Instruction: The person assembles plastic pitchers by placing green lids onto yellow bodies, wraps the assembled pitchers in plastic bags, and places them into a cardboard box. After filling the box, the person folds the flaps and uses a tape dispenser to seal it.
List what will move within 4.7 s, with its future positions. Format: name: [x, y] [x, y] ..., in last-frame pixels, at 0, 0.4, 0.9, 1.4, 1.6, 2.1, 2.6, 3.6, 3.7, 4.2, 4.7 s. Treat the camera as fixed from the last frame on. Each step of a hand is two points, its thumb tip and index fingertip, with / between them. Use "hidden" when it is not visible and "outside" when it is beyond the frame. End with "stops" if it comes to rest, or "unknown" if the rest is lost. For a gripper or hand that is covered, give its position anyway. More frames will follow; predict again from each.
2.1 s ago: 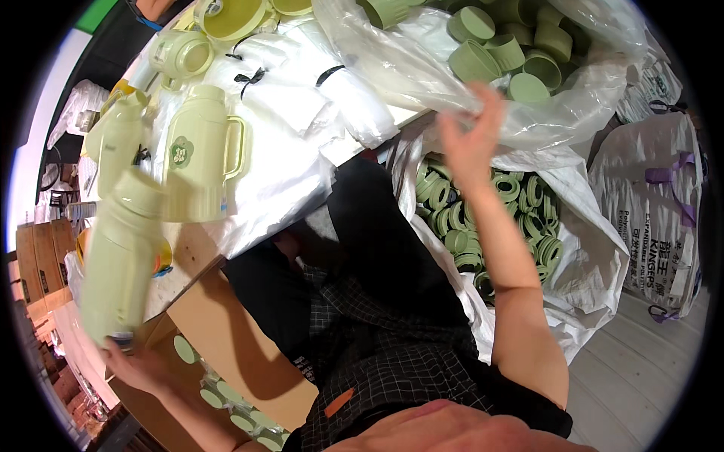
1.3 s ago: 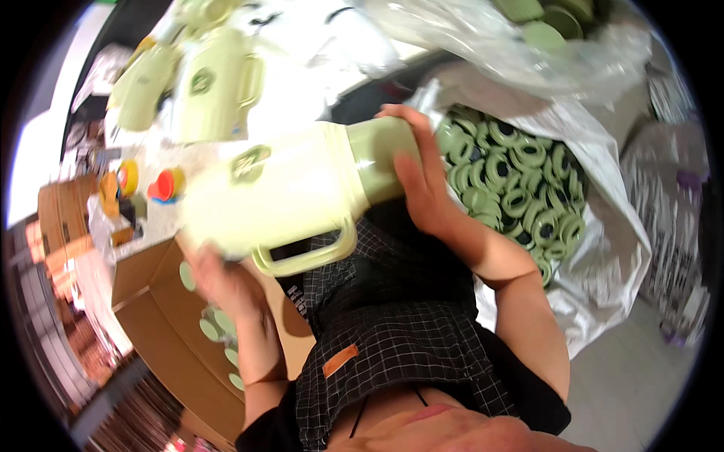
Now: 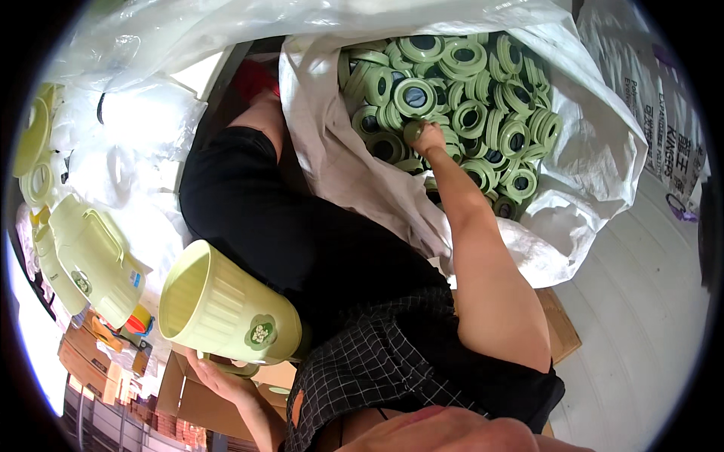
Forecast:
yellow pitcher body: [230, 307] [228, 309] [236, 284] [276, 312] [270, 328] [267, 349] [270, 332] [252, 332] [252, 332] [252, 332] [235, 330]
green cup-shaped lid: hidden [302, 343] [298, 356] [294, 370] [288, 373] hidden hidden [274, 357] [274, 357] [274, 357] hidden
green base ring: hidden hidden [468, 184] [358, 135] [235, 360] [241, 370] [226, 330] [209, 353] [209, 353] [209, 353] [189, 356]
clear plastic bag: hidden hidden hidden hidden hidden hidden hidden [172, 222] [138, 255] [175, 241] [221, 293]
left hand: [197, 365]/[189, 337] [202, 367]/[196, 339] [224, 352]/[203, 333] [258, 353]/[241, 325] [258, 357]/[242, 335] [265, 363]/[249, 339] [307, 354]/[260, 343] [149, 241]/[157, 234] [133, 256]/[143, 250] [153, 312]/[149, 306] [259, 350]/[219, 356]
right hand: [414, 139]/[419, 122] [423, 171]/[429, 164] [473, 185]/[480, 184] [372, 166]/[366, 113] [291, 357]/[233, 327] [297, 373]/[243, 340] [238, 330]/[228, 297] [187, 262]/[192, 246] [182, 248]/[176, 221] [200, 121]/[207, 122] [309, 288]/[288, 264]

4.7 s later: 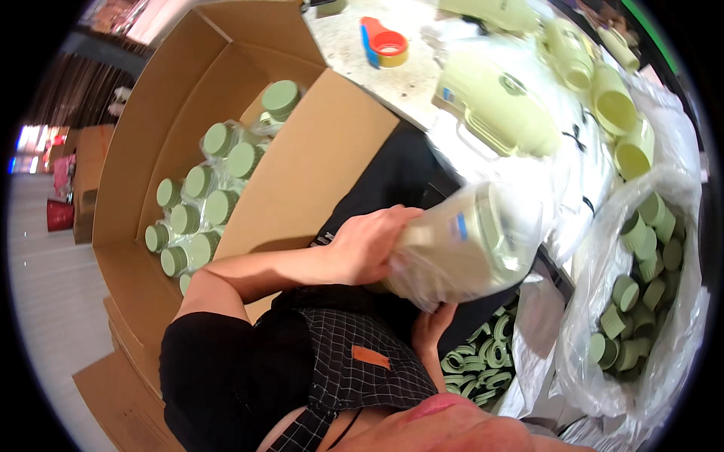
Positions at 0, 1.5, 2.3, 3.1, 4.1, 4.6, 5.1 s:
yellow pitcher body: [498, 104] [377, 259] [395, 215] [445, 188] [424, 241] [431, 283] [427, 286]
green cup-shaped lid: hidden hidden [451, 303] [413, 269] [382, 272] [364, 274] [366, 271]
green base ring: hidden hidden hidden hidden [464, 336] [496, 303] [490, 305]
left hand: [404, 254]/[423, 213] [367, 201]/[376, 187] [403, 176]/[405, 173] [472, 133]/[480, 98] [422, 251]/[434, 225] [426, 271]/[443, 254] [420, 287]/[439, 248]
right hand: [429, 295]/[444, 277] [443, 278]/[447, 253] [468, 317]/[465, 317] [481, 322]/[486, 300] [469, 336]/[474, 337] [469, 338]/[498, 302] [479, 319]/[504, 292]

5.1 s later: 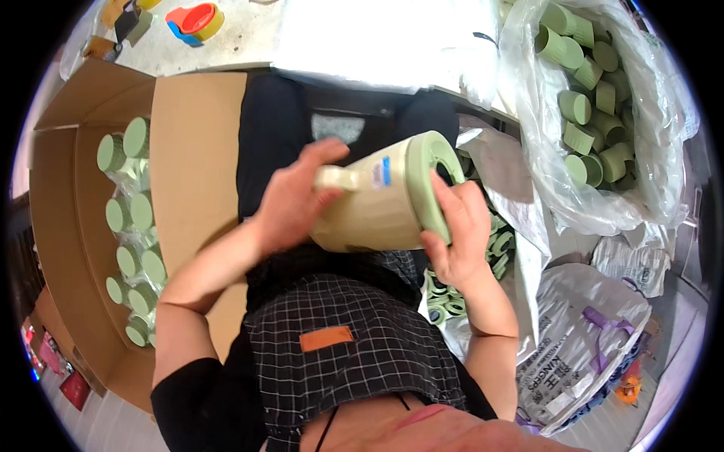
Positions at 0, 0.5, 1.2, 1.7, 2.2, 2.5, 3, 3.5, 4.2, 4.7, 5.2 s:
yellow pitcher body: [368, 201] [373, 195] [370, 180] [370, 180] [319, 135] [72, 214] hidden hidden hidden hidden hidden
green cup-shaped lid: [302, 224] [299, 220] [299, 220] [299, 220] [304, 229] [115, 238] hidden hidden hidden hidden hidden
green base ring: [437, 184] [441, 172] [438, 155] [438, 155] [322, 71] hidden hidden hidden hidden hidden hidden
clear plastic bag: hidden [367, 58] [430, 89] [424, 110] [328, 111] [79, 209] hidden hidden hidden hidden hidden
yellow pitcher body: outside outside outside outside outside outside outside outside outside [358, 81] [438, 183]
green cup-shaped lid: hidden hidden hidden hidden hidden hidden hidden hidden [535, 116] [497, 144] [452, 162]
left hand: [353, 206]/[348, 158] [379, 76]/[377, 70] [421, 55]/[421, 73] [385, 87]/[388, 77] [278, 211]/[252, 171] [106, 263]/[102, 255] [129, 276]/[130, 276] [188, 95]/[170, 68] [285, 32]/[270, 13] [259, 73]/[275, 59] [397, 166]/[379, 135]
right hand: [431, 204]/[443, 163] [457, 182]/[447, 153] [458, 98]/[458, 94] [479, 141]/[475, 139] [331, 229]/[330, 184] [213, 281]/[159, 232] [308, 121]/[303, 102] [298, 15]/outside [520, 125]/[553, 123] [483, 150]/[516, 127] [410, 212]/[403, 196]

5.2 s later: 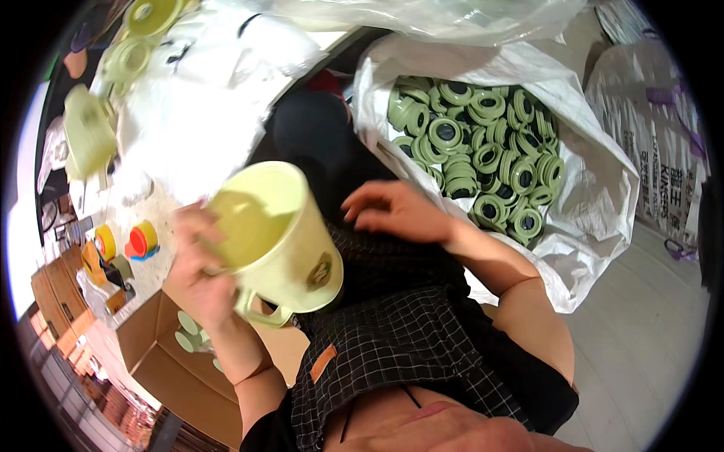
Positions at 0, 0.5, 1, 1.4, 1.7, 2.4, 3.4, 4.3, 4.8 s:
yellow pitcher body: [277, 243] [271, 244] [295, 195] [294, 239] [293, 245] [286, 259] [283, 245] [283, 242] [280, 238]
green cup-shaped lid: [312, 194] [316, 245] [319, 276] [310, 297] [311, 300] [290, 309] [278, 304] [283, 315] hidden
green base ring: hidden hidden [435, 126] [396, 144] [369, 126] [284, 185] [295, 178] [291, 173] [271, 194]
clear plastic bag: hidden hidden hidden hidden hidden hidden [223, 152] [266, 99] [299, 170]
left hand: [244, 267]/[228, 251] [243, 280]/[230, 263] [266, 224]/[257, 208] [277, 251]/[266, 227] [276, 265]/[264, 239] [334, 275]/[299, 243] [237, 144]/[236, 150] [225, 146]/[235, 146] [273, 268]/[223, 255]
right hand: [364, 212]/[352, 201] [424, 162]/[427, 155] [442, 121]/[447, 110] [408, 138]/[409, 119] [387, 122]/[374, 108] [290, 205]/[285, 164] [305, 198]/[297, 163] [317, 86]/[314, 83] [350, 208]/[342, 188]

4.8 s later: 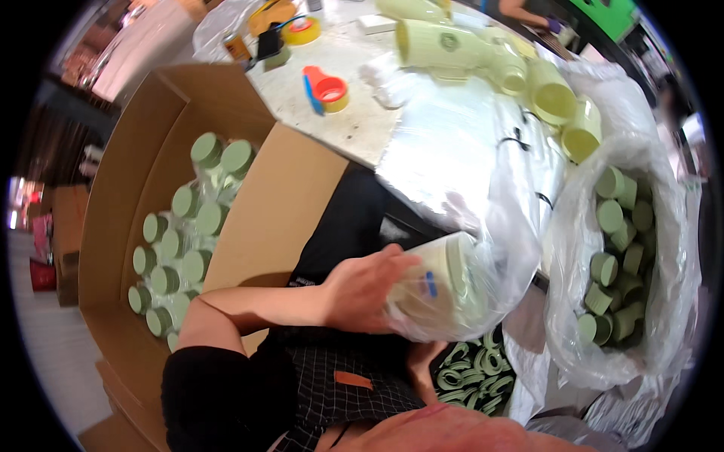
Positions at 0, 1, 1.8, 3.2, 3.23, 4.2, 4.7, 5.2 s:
yellow pitcher body: [443, 46] [443, 46] [442, 40] [433, 255] [434, 259] [407, 264] [416, 286] [422, 321]
green cup-shaped lid: hidden hidden [609, 174] [400, 301] [399, 303] [321, 286] [337, 304] [350, 322]
green base ring: hidden hidden hidden hidden hidden hidden [447, 374] [476, 319]
left hand: [400, 295]/[417, 253] [172, 215]/[170, 214] [413, 59]/[405, 50] [383, 212]/[363, 222] [386, 209]/[371, 219] [387, 255]/[404, 213] [396, 261]/[405, 252] [398, 297]/[413, 283]
right hand: [426, 318]/[438, 306] [407, 281]/[412, 260] [601, 183]/[627, 183] [443, 286]/[412, 272] [443, 289]/[411, 273] [441, 387]/[448, 394] [444, 367]/[447, 375] [453, 348]/[478, 314]

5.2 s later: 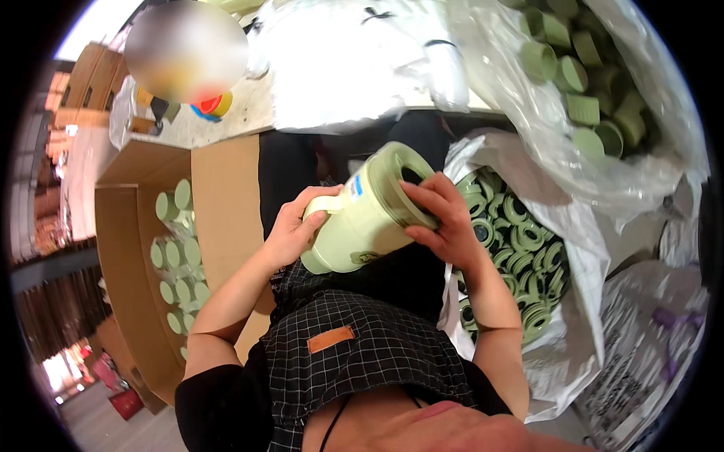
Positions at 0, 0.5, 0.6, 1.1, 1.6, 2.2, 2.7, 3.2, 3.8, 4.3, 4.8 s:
yellow pitcher body: [362, 220] [362, 212] [351, 225] [357, 206] [354, 205] [354, 205] [358, 196] [157, 198] hidden hidden hidden
green cup-shaped lid: [313, 260] hidden hidden hidden [304, 246] [304, 246] [295, 238] [233, 224] hidden hidden hidden
green base ring: [407, 186] [398, 182] [374, 193] [392, 176] [410, 164] [410, 164] [390, 157] hidden hidden hidden hidden
clear plastic bag: hidden hidden hidden hidden [349, 103] [421, 104] [394, 166] [164, 206] hidden hidden hidden
large cardboard box: [175, 254] [175, 254] [175, 254] [175, 254] [175, 254] [175, 254] [175, 254] [175, 254] [175, 254] [176, 296] [153, 280]
left hand: [328, 212]/[340, 192] [342, 246]/[338, 207] [328, 228]/[324, 190] [327, 236]/[324, 211] [331, 95]/[337, 102] [369, 95]/[375, 100] [355, 209]/[340, 165] [182, 248]/[177, 239] [193, 227]/[181, 221] [259, 277]/[251, 248] [176, 266]/[140, 255]
right hand: [406, 230]/[409, 181] [389, 196]/[396, 166] [375, 233]/[379, 191] [391, 191]/[401, 162] [444, 128]/[437, 127] [463, 119]/[465, 112] [421, 207]/[421, 191] [239, 262]/[207, 211] [379, 205]/[378, 192] [347, 196]/[339, 182] [396, 190]/[394, 188]

